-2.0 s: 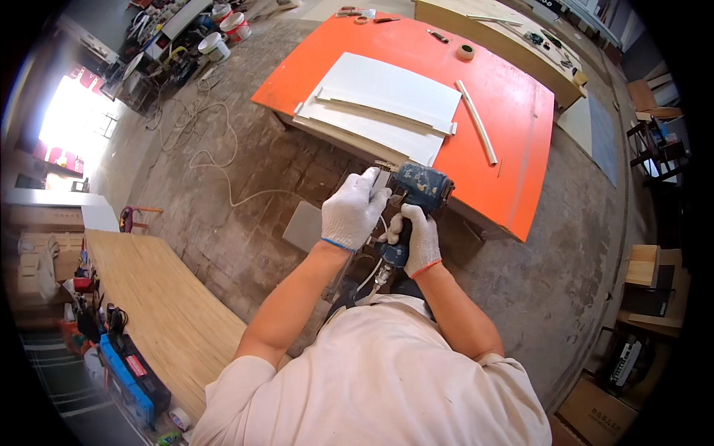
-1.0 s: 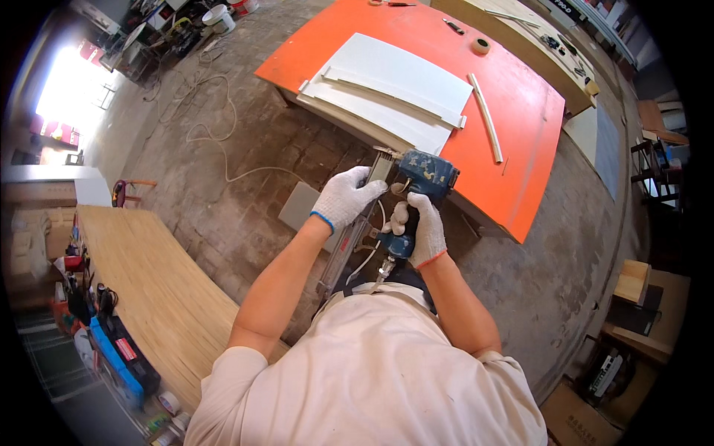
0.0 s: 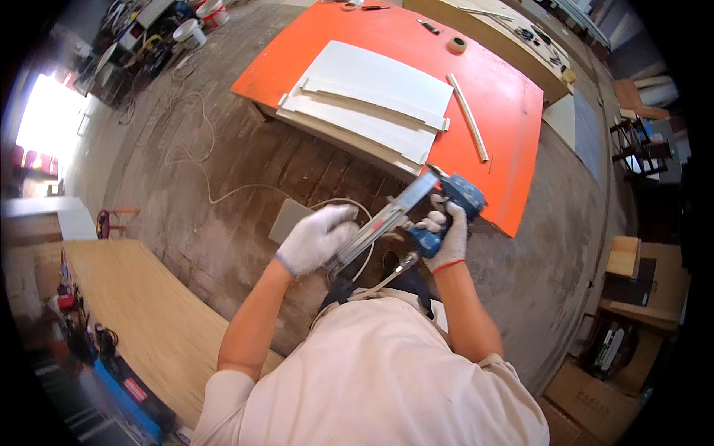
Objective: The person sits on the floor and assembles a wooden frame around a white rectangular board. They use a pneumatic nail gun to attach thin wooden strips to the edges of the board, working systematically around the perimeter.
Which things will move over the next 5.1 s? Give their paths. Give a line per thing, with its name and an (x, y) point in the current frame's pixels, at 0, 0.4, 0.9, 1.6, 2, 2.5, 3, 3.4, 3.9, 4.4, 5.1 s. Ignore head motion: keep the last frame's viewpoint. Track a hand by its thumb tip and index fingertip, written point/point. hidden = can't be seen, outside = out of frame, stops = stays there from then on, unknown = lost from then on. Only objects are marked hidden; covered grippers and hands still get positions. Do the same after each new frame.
blue pneumatic nail gun: (437, 212) (445, 170) (445, 116) (459, 102) (414, 114) (376, 102) (334, 92) (329, 89) (320, 87) (314, 86) (428, 111)
left hand: (351, 227)/(350, 211) (405, 214)/(405, 169) (429, 151)/(416, 111) (321, 116)/(315, 110) (320, 102)/(317, 91) (329, 99)/(325, 88) (335, 96)/(334, 88) (333, 96)/(333, 88) stops
right hand: (449, 203)/(441, 199) (458, 190)/(447, 183) (453, 141)/(443, 138) (464, 115)/(462, 121) (432, 118)/(418, 125) (408, 103)/(396, 114) (364, 82)/(361, 99) (357, 79)/(356, 97) (348, 77)/(348, 95) (342, 74)/(342, 92) (440, 118)/(446, 132)

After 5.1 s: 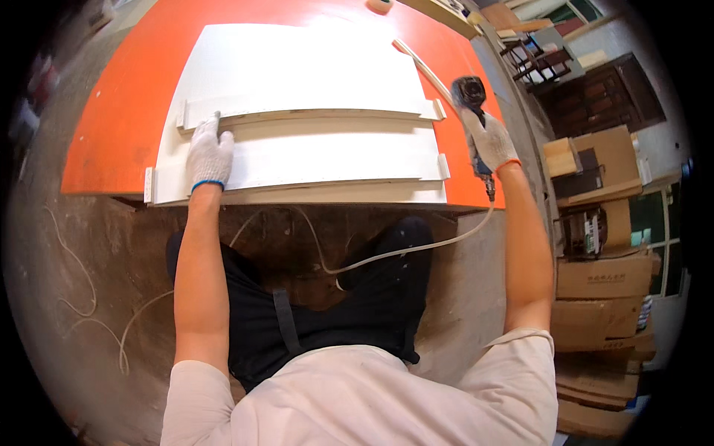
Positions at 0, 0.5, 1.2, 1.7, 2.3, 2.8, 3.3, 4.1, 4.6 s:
blue pneumatic nail gun: (472, 109) (468, 167) (472, 174) stops
white wooden strip with end blocks and printed edge: (307, 171) (307, 171) (295, 164) (282, 54) (312, 89) (305, 123) (309, 132) (323, 159) (329, 175)
left hand: (224, 132)/(213, 113) (217, 134)/(204, 115) (321, 271)/(321, 254) (302, 203)/(290, 178) (65, 83)/(71, 40) (83, 158)/(89, 127) (61, 152)/(105, 135) (129, 202)/(148, 126) (128, 188)/(176, 166)
right hand: (465, 113)/(469, 133) (459, 178)/(471, 172) (287, 184)/(296, 175) (354, 94)/(353, 110) (404, 170)/(410, 174) (399, 185)/(415, 186) (397, 187)/(412, 189) (402, 199)/(410, 195) (405, 205)/(413, 201)

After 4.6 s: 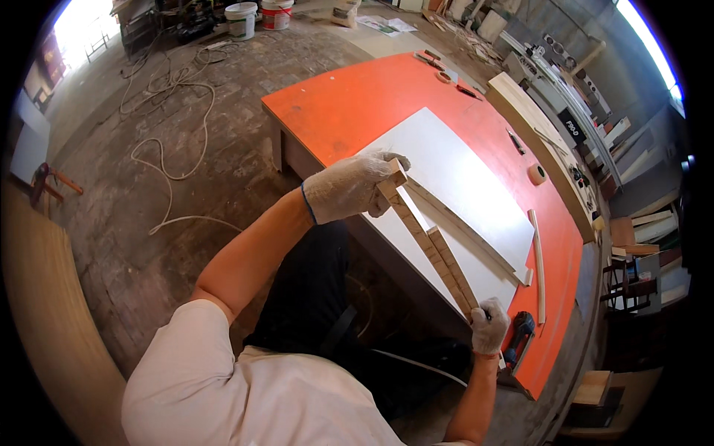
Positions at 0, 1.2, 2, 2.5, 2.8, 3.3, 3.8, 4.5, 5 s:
white wooden strip with end blocks and printed edge: (442, 261) (542, 264) (423, 261) (421, 263) (417, 252) (411, 264) (416, 267) (410, 264) (410, 261)
left hand: (397, 156)/(408, 172) (462, 269)/(471, 231) (368, 208)/(379, 202) (344, 153)/(337, 136) (334, 144)/(329, 154) (319, 152)/(312, 162) (327, 158)/(324, 165) (315, 172)/(315, 164) (314, 171)/(314, 164)
right hand: (474, 309)/(480, 311) (601, 269)/(588, 248) (519, 329)/(506, 329) (511, 329)/(498, 336) (512, 320)/(498, 329) (508, 334)/(493, 344) (507, 336)/(495, 347) (482, 345)/(489, 347) (485, 343)/(488, 345)

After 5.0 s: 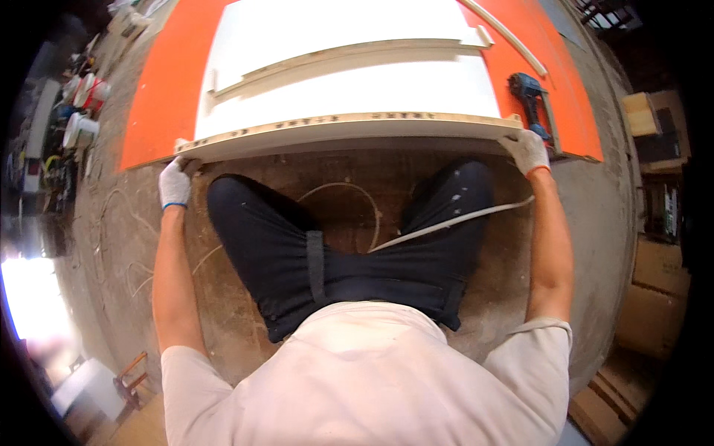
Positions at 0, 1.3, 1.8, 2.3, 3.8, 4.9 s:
white wooden strip with end blocks and printed edge: (349, 126) (352, 128) (351, 126) (352, 128) (363, 139) (365, 162)
left hand: (196, 160)/(193, 154) (194, 163)/(193, 159) (196, 162)/(195, 158) (174, 168)/(166, 162) (389, 137)/(388, 121) (388, 134)/(388, 125)
right hand: (502, 139)/(507, 138) (498, 138)/(505, 136) (498, 140)/(507, 139) (535, 124)/(522, 133) (516, 120)/(507, 131) (530, 109)/(541, 110)

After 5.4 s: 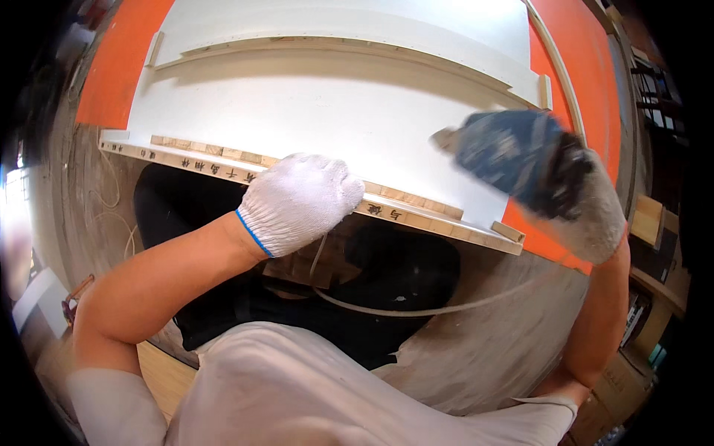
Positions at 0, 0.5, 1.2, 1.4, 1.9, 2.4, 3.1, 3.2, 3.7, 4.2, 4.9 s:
blue pneumatic nail gun: (522, 162) (437, 182) (532, 211) (519, 259) (449, 245) (270, 87) (151, 115) (156, 118) (258, 78) (359, 92) (360, 107)
white wooden strip with end blocks and printed edge: (312, 187) (311, 183) (304, 153) (301, 143) (292, 142) (270, 184) (265, 174) (265, 176) (284, 157) (298, 130) (315, 129)
left hand: (340, 196)/(342, 189) (350, 195)/(352, 187) (357, 184)/(358, 177) (348, 175)/(360, 164) (156, 140)/(161, 120) (159, 160)/(156, 146) (158, 144)/(158, 128) (158, 146)/(159, 129) (167, 151)/(162, 135) (121, 120)/(137, 113) (114, 114)/(133, 112)
right hand: (516, 198)/(524, 171) (462, 213)/(477, 195) (530, 235)/(538, 219) (521, 280)/(534, 263) (464, 277)/(483, 263) (305, 130)/(317, 107) (171, 142)/(196, 126) (181, 140)/(200, 127) (298, 84)/(299, 62) (394, 126)/(375, 76) (524, 209)/(506, 210)

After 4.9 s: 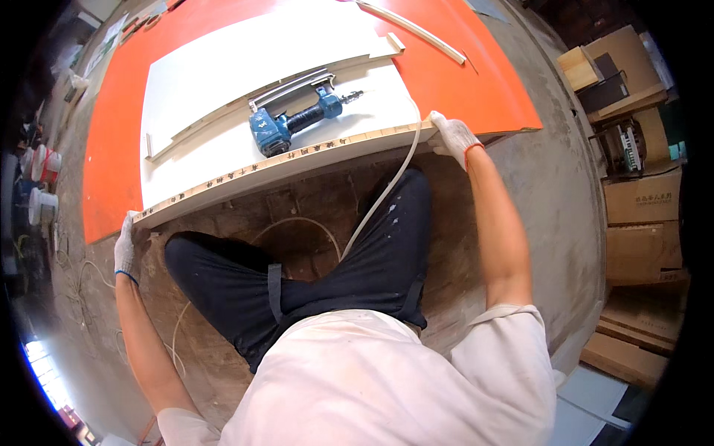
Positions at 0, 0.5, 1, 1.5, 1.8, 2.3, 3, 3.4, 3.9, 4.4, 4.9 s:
blue pneumatic nail gun: (292, 115) (292, 115) (292, 115) (292, 115) (292, 115) (293, 118) (176, 141) (154, 179) (167, 127) (356, 69) (414, 76)
white wooden strip with end blocks and printed edge: (279, 166) (279, 164) (277, 168) (265, 172) (262, 172) (244, 186) (216, 204) (209, 200) (228, 202) (290, 181) (313, 157)
left hand: (127, 215)/(138, 219) (126, 214)/(141, 216) (129, 213)/(142, 215) (132, 215)/(142, 216) (154, 229)/(151, 220) (134, 226)/(145, 219) (149, 222)/(163, 216) (149, 220)/(159, 205) (151, 222)/(163, 217) (330, 167)/(340, 178) (360, 143)/(369, 159)
right hand: (432, 111)/(430, 127) (430, 111)/(431, 125) (435, 111)/(437, 128) (447, 109)/(453, 120) (404, 87)/(406, 78) (339, 111)/(301, 97) (208, 147)/(220, 142) (168, 179)/(197, 177) (194, 147)/(213, 137) (400, 81)/(403, 75) (430, 99)/(436, 85)

